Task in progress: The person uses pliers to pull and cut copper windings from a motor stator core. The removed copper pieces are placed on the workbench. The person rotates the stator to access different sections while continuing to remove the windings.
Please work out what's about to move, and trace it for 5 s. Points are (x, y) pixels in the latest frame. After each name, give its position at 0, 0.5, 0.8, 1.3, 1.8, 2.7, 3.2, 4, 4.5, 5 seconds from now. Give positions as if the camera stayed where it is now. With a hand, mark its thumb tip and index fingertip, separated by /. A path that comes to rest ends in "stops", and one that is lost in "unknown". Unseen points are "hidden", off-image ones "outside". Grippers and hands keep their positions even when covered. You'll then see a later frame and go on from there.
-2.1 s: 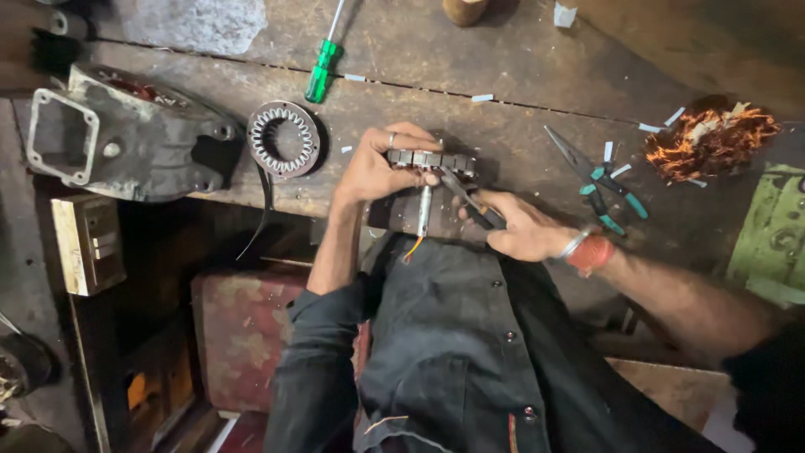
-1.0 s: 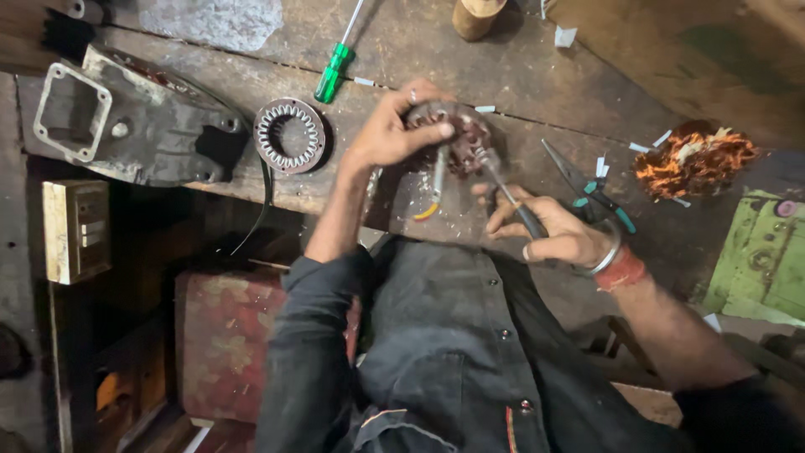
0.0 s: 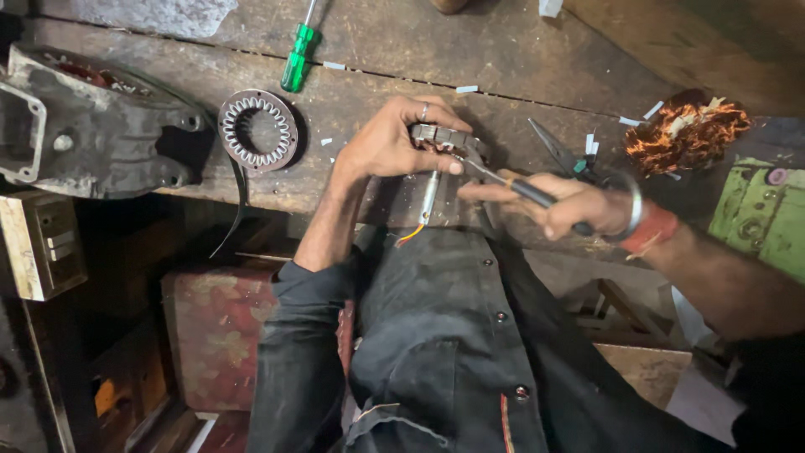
round motor stator core with shaft: (447, 143) (432, 148) (431, 143) (438, 154) (433, 136) (419, 142) (398, 131) (379, 154) (434, 167) (438, 145)
black-handled wire cutters: (503, 186) (471, 199) (463, 199) (481, 192) (499, 207) (525, 186) (502, 167) stops
teal and black needle-nose pliers: (572, 167) (572, 167) (572, 167) (572, 167) (572, 167) (572, 167) (561, 167) (528, 153) (541, 190) (543, 173)
left hand: (457, 176)/(469, 133) (435, 173)/(449, 138) (433, 165)/(447, 130) (447, 174)/(450, 136) (425, 141)/(430, 101) (419, 159)/(432, 123) (397, 116)/(397, 94) (328, 120)/(378, 133) (424, 125)/(429, 123) (431, 98)/(430, 127)
right hand: (549, 238)/(474, 194) (507, 259)/(452, 205) (486, 262)/(471, 238) (505, 232)/(472, 201) (505, 218)/(466, 213) (527, 214)/(527, 207) (553, 198)/(569, 176) (544, 183)/(539, 158) (557, 212)/(544, 188) (575, 210)/(562, 184)

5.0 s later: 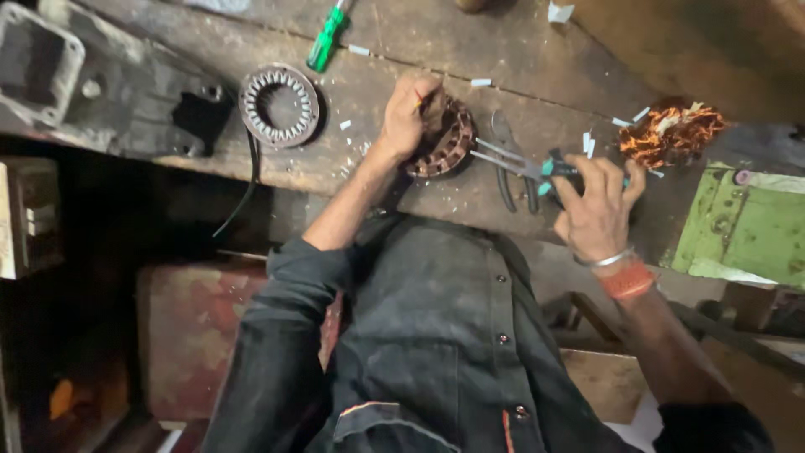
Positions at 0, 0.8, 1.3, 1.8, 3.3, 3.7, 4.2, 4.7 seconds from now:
round motor stator core with shaft: (436, 136) (425, 134) (423, 133) (422, 136) stops
teal and black needle-nose pliers: (538, 172) (511, 161) (528, 162) (515, 163) (495, 177) (517, 170) (501, 168) (520, 187)
left hand: (433, 87)/(429, 117) (416, 76)/(411, 111) (406, 97)/(399, 125) (405, 92)/(398, 121) (398, 108)/(392, 126) (397, 108)/(391, 126) (400, 106)/(393, 127) (395, 110)/(391, 129)
right hand: (568, 211)/(557, 184) (528, 190)/(516, 172) (558, 195)/(548, 166) (542, 187)/(533, 167) (518, 210)/(502, 187) (544, 206)/(536, 181) (526, 196)/(521, 174) (542, 220)/(532, 189)

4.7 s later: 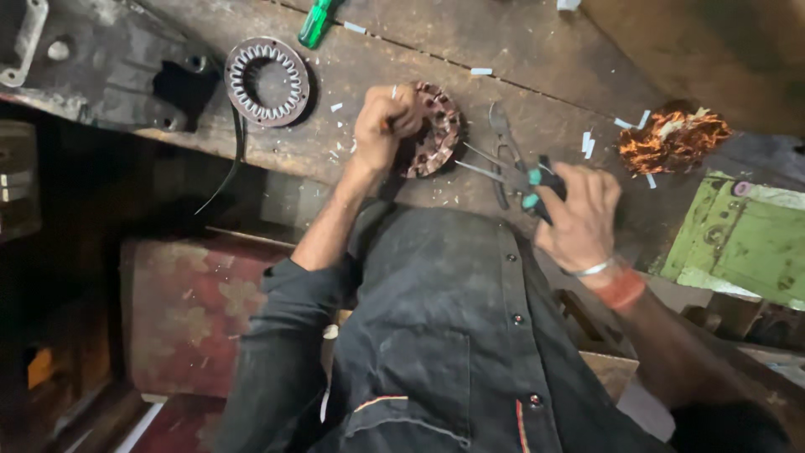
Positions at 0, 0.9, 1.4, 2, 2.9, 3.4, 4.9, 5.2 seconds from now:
round motor stator core with shaft: (424, 131) (425, 132) (420, 142) (412, 128) (413, 132) (412, 128) (408, 133) (405, 130)
teal and black needle-nose pliers: (525, 182) (511, 159) (498, 184) (509, 170) (520, 182) (499, 158) (511, 162) (492, 160)
left hand: (400, 100)/(395, 120) (406, 94)/(395, 117) (410, 104)/(400, 122) (383, 91)/(376, 116) (383, 106)/(379, 125) (385, 86)/(381, 111) (381, 99)/(375, 123) (381, 102)/(376, 121)
right hand: (545, 217)/(537, 185) (536, 183)/(534, 162) (522, 213)/(511, 190) (536, 198)/(530, 173) (539, 211)/(534, 184) (519, 186)/(514, 166) (531, 195)/(529, 169) (511, 192)/(500, 171)

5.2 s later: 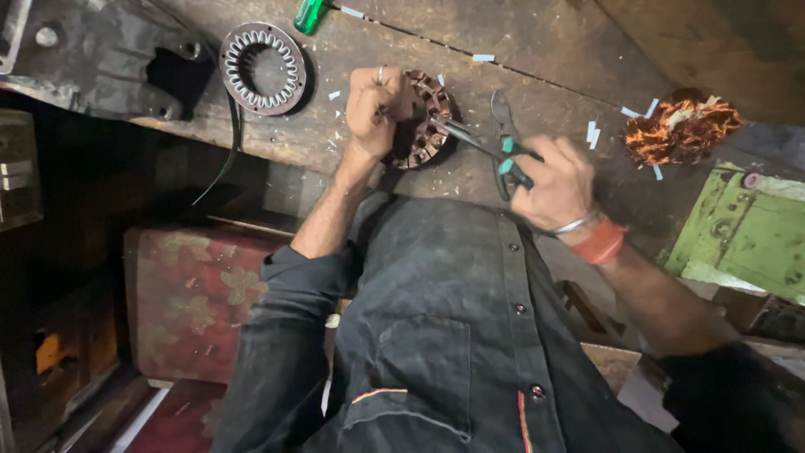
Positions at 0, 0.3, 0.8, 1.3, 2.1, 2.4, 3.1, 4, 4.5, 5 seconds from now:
round motor stator core with shaft: (414, 121) (413, 129) (417, 127) (418, 131) (417, 123) (413, 123) (417, 124) (391, 106) (407, 99) (403, 100)
teal and black needle-nose pliers: (502, 154) (518, 173) (510, 149) (533, 169) (507, 170) (520, 156) (504, 165) (639, 154) (591, 179) (532, 152)
tangled bundle of copper wire: (680, 130) (680, 130) (680, 130) (680, 130) (680, 130) (680, 130) (680, 130) (715, 125) (705, 133) (705, 133)
left hand: (391, 92)/(384, 111) (384, 103)/(378, 118) (395, 102)/(384, 113) (390, 101)/(388, 121) (399, 97)/(390, 109) (391, 92)/(381, 110) (392, 97)/(382, 112) (420, 147)/(369, 95) (420, 131)/(399, 98) (413, 144)/(396, 110)
right hand: (520, 186)/(509, 165) (540, 207)/(535, 177) (535, 180)/(529, 157) (553, 201)/(544, 172) (533, 204)/(523, 178) (546, 189)/(540, 162) (528, 199)/(514, 178) (611, 164)/(639, 167) (571, 210)/(572, 195) (534, 203)/(519, 184)

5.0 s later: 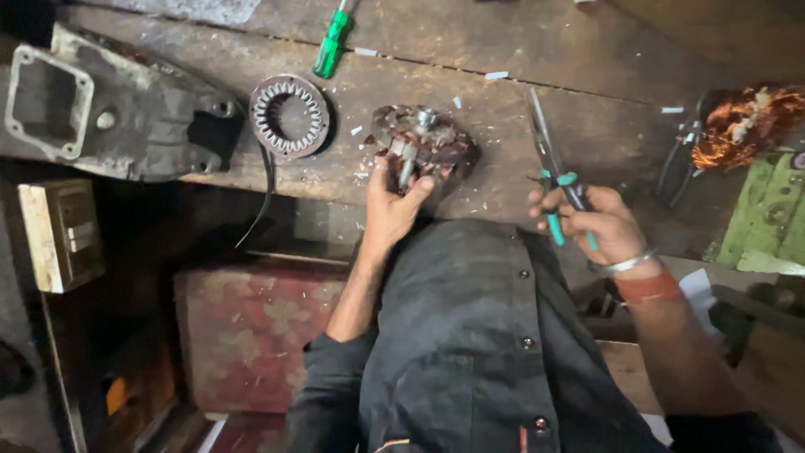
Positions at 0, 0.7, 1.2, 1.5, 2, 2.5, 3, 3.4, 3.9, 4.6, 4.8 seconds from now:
round motor stator core with shaft: (418, 138) (417, 145) (415, 142) (422, 131) (441, 135) (441, 143) (446, 146) (455, 156) (443, 169) (445, 163) (443, 162)
teal and black needle-nose pliers: (552, 172) (520, 193) (530, 193) (541, 209) (522, 187) (538, 224) (529, 194) (530, 209) (543, 198) (543, 194) (534, 186)
left hand: (432, 180)/(412, 148) (434, 183)/(413, 154) (436, 180)/(408, 148) (435, 140)/(403, 152) (454, 128)/(414, 155) (449, 134)/(419, 154) (462, 148)/(421, 164) (468, 142)/(435, 150) (400, 91)/(418, 141) (378, 92)/(405, 134) (380, 93)/(407, 136)
right hand: (561, 223)/(543, 205) (606, 218)/(540, 230) (596, 238)/(541, 230) (605, 244)/(546, 232) (600, 207)/(540, 214) (612, 261)/(550, 254) (615, 218)/(546, 225) (600, 246)/(558, 244) (579, 241)/(558, 206) (581, 236)/(560, 200) (573, 225)/(552, 192)

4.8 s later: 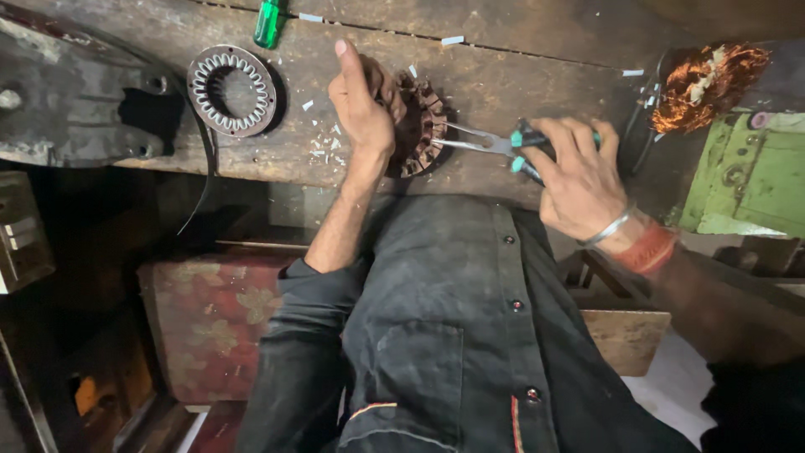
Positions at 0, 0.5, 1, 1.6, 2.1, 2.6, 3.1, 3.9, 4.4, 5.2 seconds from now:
teal and black needle-nose pliers: (507, 147) (502, 145) (500, 138) (514, 142) (493, 144) (518, 145) (495, 148) (491, 143) (522, 146) (520, 158)
left hand: (336, 50)/(370, 98) (336, 45)/(365, 97) (330, 48)/(365, 100) (349, 81)/(367, 120) (362, 81)/(370, 121) (358, 79)/(366, 121) (355, 80)/(372, 123) (366, 83)/(373, 126) (365, 99)/(372, 131) (396, 118)/(382, 139)
right hand: (548, 186)/(526, 152) (548, 172)/(531, 149) (537, 166)/(527, 139) (547, 171)/(536, 144) (528, 174)/(521, 155) (549, 173)/(541, 147) (531, 177)/(523, 160) (523, 175)/(513, 153) (550, 182)/(538, 149) (562, 193)/(538, 164)

